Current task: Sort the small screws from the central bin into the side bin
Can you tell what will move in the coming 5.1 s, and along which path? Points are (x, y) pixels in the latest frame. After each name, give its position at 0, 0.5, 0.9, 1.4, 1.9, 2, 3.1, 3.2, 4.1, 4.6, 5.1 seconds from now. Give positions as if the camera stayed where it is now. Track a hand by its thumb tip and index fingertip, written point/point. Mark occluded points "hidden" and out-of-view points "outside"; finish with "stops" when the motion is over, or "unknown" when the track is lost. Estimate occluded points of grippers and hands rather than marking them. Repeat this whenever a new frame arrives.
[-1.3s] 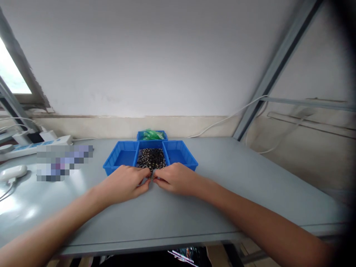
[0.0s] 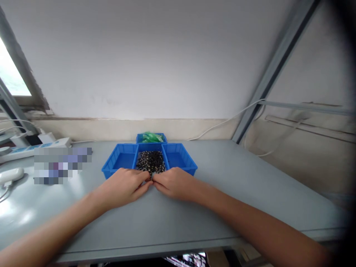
left hand: (150, 183)/(143, 188) (149, 183)/(147, 185) (150, 183)/(144, 186) (150, 182)/(147, 181) (150, 185)/(144, 189) (149, 187)/(144, 191) (149, 188)/(144, 193) (149, 188)/(143, 193) (150, 186)/(143, 191) (150, 183)/(142, 188) (149, 186)/(144, 188)

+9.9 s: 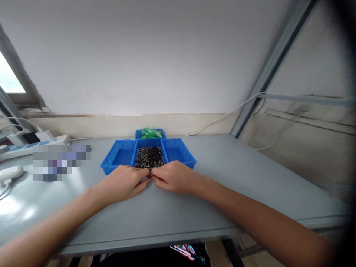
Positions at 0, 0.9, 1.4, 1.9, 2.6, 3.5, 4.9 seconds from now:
small black and brass screw: (151, 175) (151, 175) (150, 175) (149, 180) (151, 175) (171, 152) hidden
right hand: (156, 179)/(160, 181) (157, 180)/(158, 186) (155, 179)/(161, 181) (158, 179)/(159, 181) (157, 178)/(159, 179) (173, 154)/(176, 158) (155, 182)/(153, 180)

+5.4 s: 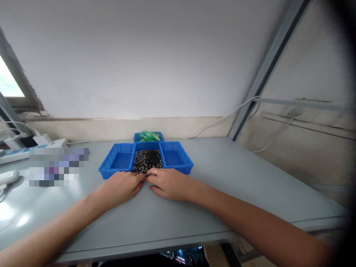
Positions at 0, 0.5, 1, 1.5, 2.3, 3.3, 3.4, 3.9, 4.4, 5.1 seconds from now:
left hand: (142, 182)/(139, 185) (143, 186)/(142, 191) (144, 186)/(143, 190) (147, 190)/(149, 194) (144, 187)/(143, 191) (145, 184)/(142, 187) (145, 183)/(143, 186) (142, 183)/(140, 187) (144, 184)/(141, 187) (145, 184)/(145, 188)

